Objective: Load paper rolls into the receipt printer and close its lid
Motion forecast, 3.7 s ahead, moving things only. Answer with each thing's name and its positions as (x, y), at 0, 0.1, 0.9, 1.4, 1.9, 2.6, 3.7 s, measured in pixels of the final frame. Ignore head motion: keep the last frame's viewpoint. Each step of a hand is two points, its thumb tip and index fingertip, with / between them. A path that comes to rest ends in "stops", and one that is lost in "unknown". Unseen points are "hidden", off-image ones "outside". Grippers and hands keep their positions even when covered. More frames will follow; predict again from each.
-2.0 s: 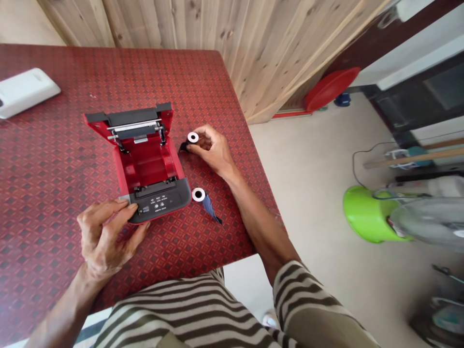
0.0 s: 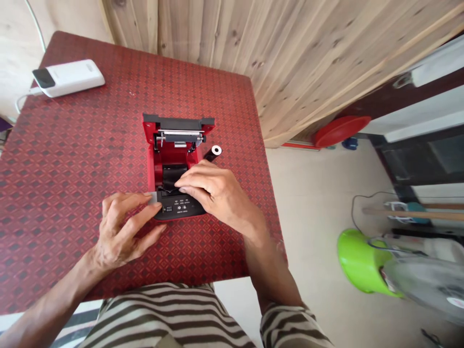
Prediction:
left hand: (159, 221)/(159, 207) (158, 220)/(154, 197) (183, 230)/(184, 186) (176, 222)/(176, 190) (161, 217)/(161, 204) (160, 215)/(158, 195) (161, 216)/(160, 200)
right hand: (179, 187)/(172, 191) (181, 186)/(174, 189) (191, 205)/(177, 202) (217, 200)/(221, 178) (207, 222)/(221, 194) (222, 211)/(232, 189) (176, 164)/(168, 166)

